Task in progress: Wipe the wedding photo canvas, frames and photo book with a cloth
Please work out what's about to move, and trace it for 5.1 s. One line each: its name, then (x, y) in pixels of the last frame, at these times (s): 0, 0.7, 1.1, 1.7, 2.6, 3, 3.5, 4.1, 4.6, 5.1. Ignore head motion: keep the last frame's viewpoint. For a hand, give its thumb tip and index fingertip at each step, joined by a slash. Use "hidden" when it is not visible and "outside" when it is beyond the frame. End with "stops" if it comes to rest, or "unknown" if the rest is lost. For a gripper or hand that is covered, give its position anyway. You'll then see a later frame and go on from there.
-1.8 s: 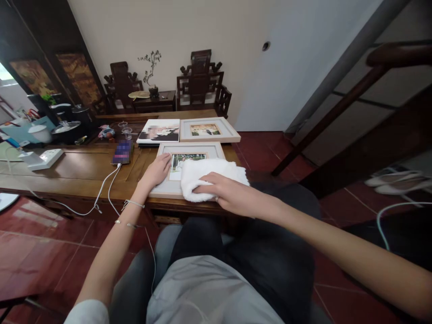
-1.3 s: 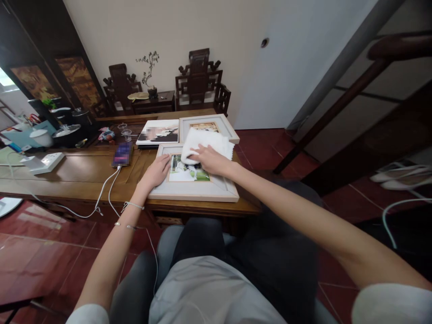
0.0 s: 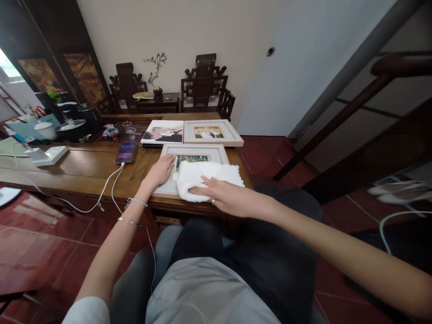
white cloth: (208, 181) (204, 169) (200, 164) (195, 171) (223, 180) (197, 178) (249, 175) (241, 168) (210, 129) (219, 143)
left hand: (174, 163)/(177, 157) (174, 162)/(177, 157) (174, 160)/(177, 153) (173, 155)/(174, 148) (173, 163)/(175, 158) (172, 162)/(176, 158) stops
right hand: (215, 197)/(186, 192) (204, 180)/(180, 179) (201, 178)/(178, 171) (195, 183)/(171, 185) (229, 196)/(199, 193) (199, 193)/(174, 191) (246, 190)/(224, 189) (237, 183)/(214, 180) (211, 148)/(189, 139) (214, 152)/(201, 154)

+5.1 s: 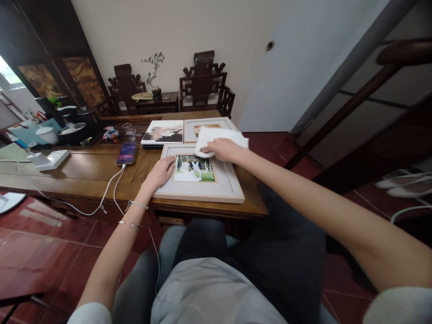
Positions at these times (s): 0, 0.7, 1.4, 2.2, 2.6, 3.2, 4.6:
white cloth: (220, 142) (220, 126) (214, 182) (215, 172) (208, 161) (212, 177) (219, 162)
right hand: (215, 151)/(202, 154) (228, 143)/(204, 134) (222, 197)/(190, 192) (218, 186)/(192, 185) (208, 176)/(186, 168) (218, 190)/(189, 193) (225, 172)/(198, 171)

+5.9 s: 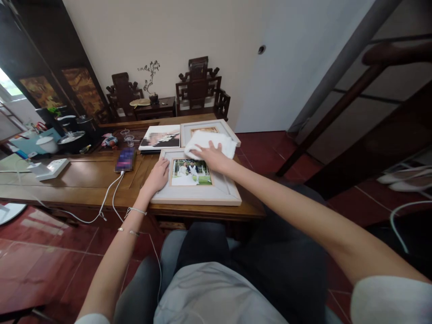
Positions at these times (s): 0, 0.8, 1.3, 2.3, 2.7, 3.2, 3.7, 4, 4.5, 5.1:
white cloth: (210, 146) (203, 156) (207, 181) (205, 182) (196, 162) (196, 173) (190, 148) (179, 142) (212, 147) (234, 180)
right hand: (209, 158)/(190, 150) (209, 166)/(184, 164) (214, 196)/(185, 196) (211, 196)/(180, 196) (201, 175)/(175, 169) (201, 185)/(173, 186) (205, 158)/(180, 143) (181, 152)/(163, 146) (211, 154)/(198, 157) (245, 192)/(214, 193)

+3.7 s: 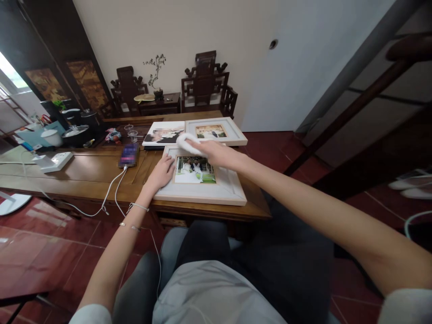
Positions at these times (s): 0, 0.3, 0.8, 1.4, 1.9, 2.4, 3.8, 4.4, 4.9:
white cloth: (194, 144) (183, 138) (218, 144) (239, 179) (230, 151) (224, 180) (233, 180) (209, 144) (213, 184)
right hand: (210, 155)/(184, 139) (185, 148)/(166, 141) (216, 151)/(202, 154) (251, 191)/(218, 191) (236, 163)/(210, 159) (224, 193)/(200, 195) (243, 196)/(212, 192) (215, 154)/(192, 145) (230, 200)/(191, 195)

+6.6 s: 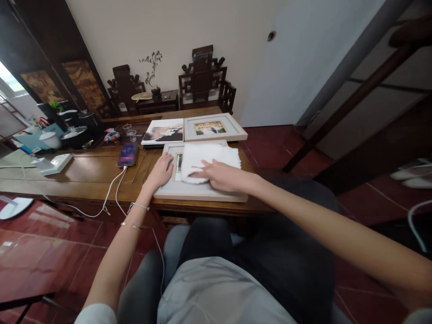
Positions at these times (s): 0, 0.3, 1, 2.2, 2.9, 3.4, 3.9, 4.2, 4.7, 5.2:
white cloth: (210, 163) (207, 183) (208, 170) (201, 184) (201, 152) (198, 168) (194, 162) (208, 176) (198, 177) (203, 178)
left hand: (173, 164)/(177, 158) (172, 164)/(177, 159) (173, 164)/(176, 159) (173, 164)/(176, 158) (173, 160)/(177, 159) (174, 157)/(178, 156) (171, 153)/(175, 150) (173, 159)/(178, 158) (172, 163)/(178, 158) (170, 163)/(177, 157)
right hand: (214, 177)/(186, 175) (229, 197)/(186, 192) (218, 184)/(185, 180) (213, 197)/(177, 194) (202, 170)/(175, 163) (206, 181)/(174, 178) (187, 176)/(169, 178) (216, 189)/(187, 191) (202, 191)/(175, 193) (206, 192)/(180, 193)

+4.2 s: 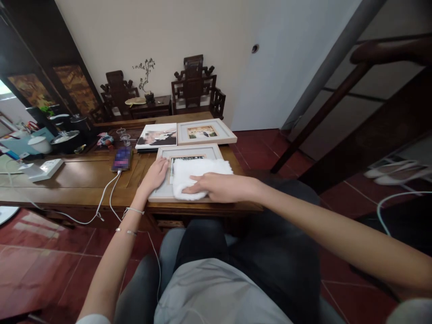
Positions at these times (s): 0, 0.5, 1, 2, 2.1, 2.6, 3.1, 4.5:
white cloth: (200, 178) (191, 179) (196, 180) (193, 143) (179, 146) (220, 144) hidden (200, 149)
right hand: (209, 190)/(181, 193) (195, 192)/(170, 196) (199, 193)/(174, 196) (193, 155)/(174, 147) (181, 156)/(163, 151) (216, 154)/(201, 156) unknown

